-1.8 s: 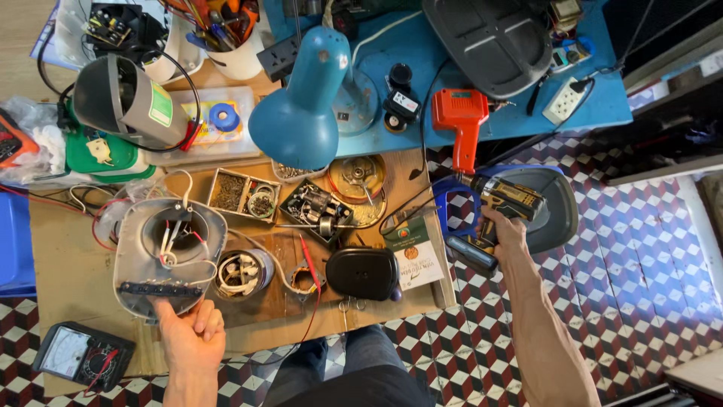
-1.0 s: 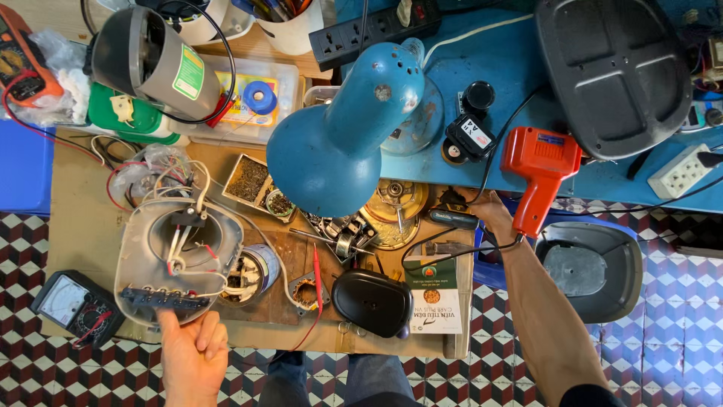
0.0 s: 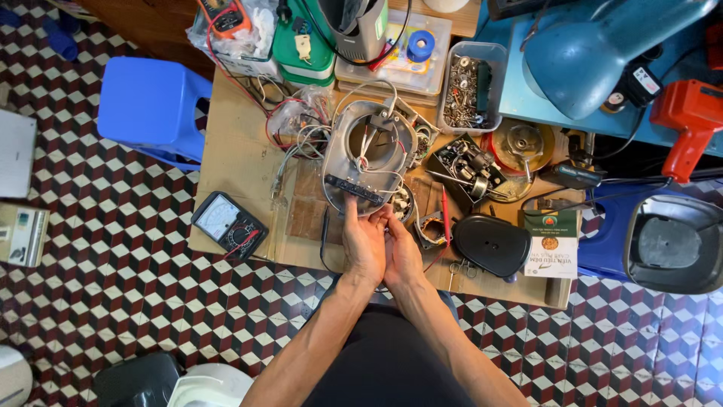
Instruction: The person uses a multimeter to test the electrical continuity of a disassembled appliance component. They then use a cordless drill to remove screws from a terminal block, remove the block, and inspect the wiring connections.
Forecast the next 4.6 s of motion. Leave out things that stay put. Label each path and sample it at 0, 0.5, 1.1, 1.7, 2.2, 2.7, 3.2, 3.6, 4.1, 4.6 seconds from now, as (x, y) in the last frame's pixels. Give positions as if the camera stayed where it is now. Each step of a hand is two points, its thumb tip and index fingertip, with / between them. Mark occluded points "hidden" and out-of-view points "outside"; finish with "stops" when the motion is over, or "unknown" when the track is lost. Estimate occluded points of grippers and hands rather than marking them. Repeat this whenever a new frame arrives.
grey plastic fan stand housing with cord: (368, 154) (377, 183) (381, 186) (377, 186) (320, 169) (319, 172) (305, 169) (301, 179) (305, 173) (342, 166)
black push-button switch block: (354, 190) (343, 208) (350, 206) (342, 214) (321, 221) (320, 216) (320, 211) (315, 207) (335, 190) (440, 190)
left hand: (348, 196)/(370, 191) (342, 217)/(365, 217) (341, 219)/(353, 219) (338, 224)/(345, 221) (304, 223)/(299, 211) (308, 231)/(304, 206) (307, 220)/(304, 203) (307, 216)/(301, 214) (306, 210)/(306, 211) (367, 198)/(353, 187)
right hand: (392, 216)/(380, 210) (422, 214)/(413, 210) (410, 217)/(403, 205) (406, 216)/(399, 213) (360, 202)/(351, 200) (341, 201)/(331, 198) (358, 209)/(353, 209) (350, 212)/(356, 191) (332, 207)/(340, 196) (446, 194)/(437, 188)

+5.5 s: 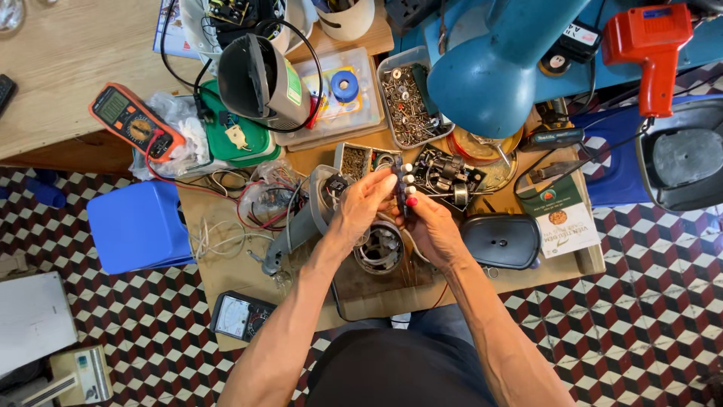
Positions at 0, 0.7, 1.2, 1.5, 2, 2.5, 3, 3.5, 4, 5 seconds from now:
black push-button switch block: (401, 185) (395, 179) (392, 179) (393, 180) (388, 183) stops
left hand: (389, 181)/(390, 172) (378, 167)/(376, 170) (376, 167)/(374, 173) (374, 170)/(372, 175) (369, 172)/(366, 179) (368, 172)/(366, 179) (363, 173)/(364, 179) (363, 173)/(364, 179) (372, 178)/(368, 184) (364, 175)/(372, 182)
right hand: (413, 199)/(399, 198) (399, 200)/(411, 166) (392, 193)/(407, 163) (393, 190)/(405, 164) (391, 197)/(398, 167) (389, 198)/(397, 168) (385, 203)/(403, 171) (394, 205)/(402, 175) (385, 201)/(399, 168) (386, 195)/(396, 170)

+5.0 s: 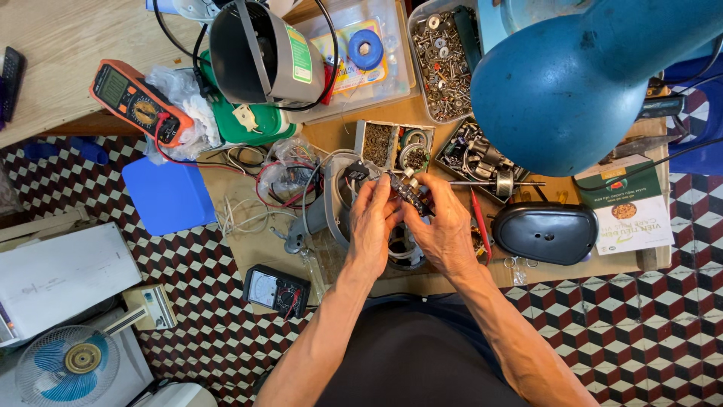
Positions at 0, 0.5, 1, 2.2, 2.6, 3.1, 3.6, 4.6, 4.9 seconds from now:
left hand: (381, 180)/(392, 183) (385, 180)/(396, 180) (377, 178)/(386, 179) (406, 196)/(408, 177) (399, 199)/(405, 182) (412, 205)/(411, 179) (416, 203)/(412, 176) (417, 209)/(415, 185) (412, 205)/(412, 187)
right hand: (407, 206)/(419, 175) (404, 206)/(424, 176) (406, 222)/(423, 180) (407, 216)/(427, 181) (428, 199)/(428, 189) (429, 197)/(426, 192) (434, 196)/(429, 190) (440, 201)/(432, 194) (438, 205)/(432, 197)

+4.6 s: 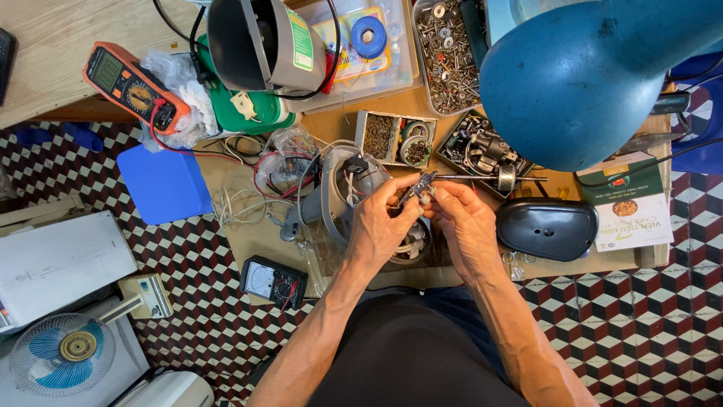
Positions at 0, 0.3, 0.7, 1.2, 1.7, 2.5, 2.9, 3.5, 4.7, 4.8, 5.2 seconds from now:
black push-button switch block: (415, 191) (412, 193) (421, 201) (421, 201) (421, 202) (418, 203) (418, 203) (418, 209) stops
left hand: (419, 201)/(417, 177) (414, 198)/(414, 179) (409, 197)/(417, 183) (417, 227)/(409, 189) (413, 226)/(407, 188) (407, 225)/(405, 187) (409, 227)/(406, 187) (423, 233)/(408, 197) (420, 228)/(405, 196) (420, 228)/(405, 195) (423, 232)/(413, 198)
right hand: (443, 193)/(434, 186) (441, 197)/(434, 189) (434, 216)/(438, 181) (442, 217)/(447, 181) (446, 221)/(452, 191) (444, 222)/(455, 201) (443, 221)/(455, 197) (455, 213)/(455, 206) stops

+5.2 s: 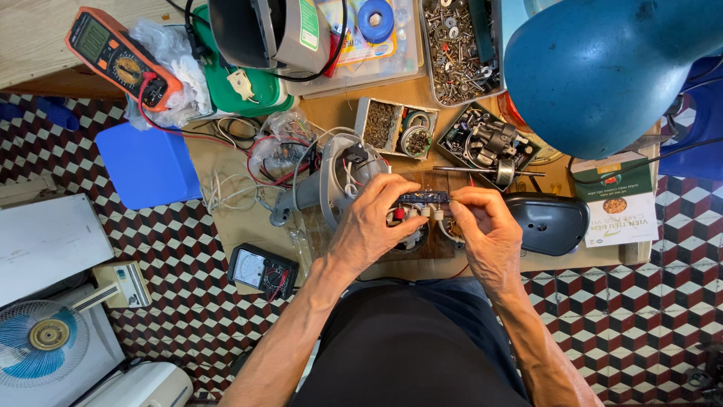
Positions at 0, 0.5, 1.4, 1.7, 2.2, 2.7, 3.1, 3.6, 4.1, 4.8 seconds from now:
black push-button switch block: (421, 200) (427, 203) (428, 209) (429, 207) (432, 202) (435, 207) (438, 209) stops
left hand: (423, 221)/(414, 186) (429, 224)/(423, 192) (431, 224)/(419, 200) (433, 225)/(422, 195) (428, 224)/(412, 185) (429, 227)/(418, 198) (429, 237)/(421, 202) (430, 236)/(424, 201) stops
right hand: (455, 207)/(457, 198) (460, 204)/(456, 195) (462, 214)/(462, 204) (465, 207)/(462, 203) (474, 204)/(468, 201) (479, 204)/(469, 201) (481, 203)/(472, 201) (484, 207)/(476, 201) (484, 207)/(479, 202) (484, 208)/(482, 204)

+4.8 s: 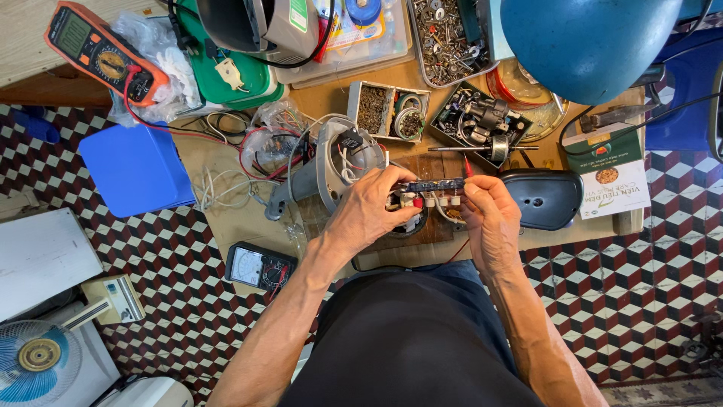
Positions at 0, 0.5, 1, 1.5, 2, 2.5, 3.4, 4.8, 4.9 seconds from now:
left hand: (418, 211)/(410, 181) (419, 195)/(413, 182) (413, 194)/(412, 183) (418, 199)/(411, 179) (418, 202)/(414, 175) (414, 192)/(410, 173) (412, 193)/(410, 174) (417, 186)/(420, 180) (421, 182)/(417, 177)
right hand: (472, 187)/(469, 183) (469, 190)/(468, 185) (468, 193)/(469, 186) (467, 197)/(467, 185) (468, 193)/(465, 179) (459, 181)/(453, 170) (458, 179)/(454, 168) (454, 182)/(449, 173) (449, 183)/(444, 173)

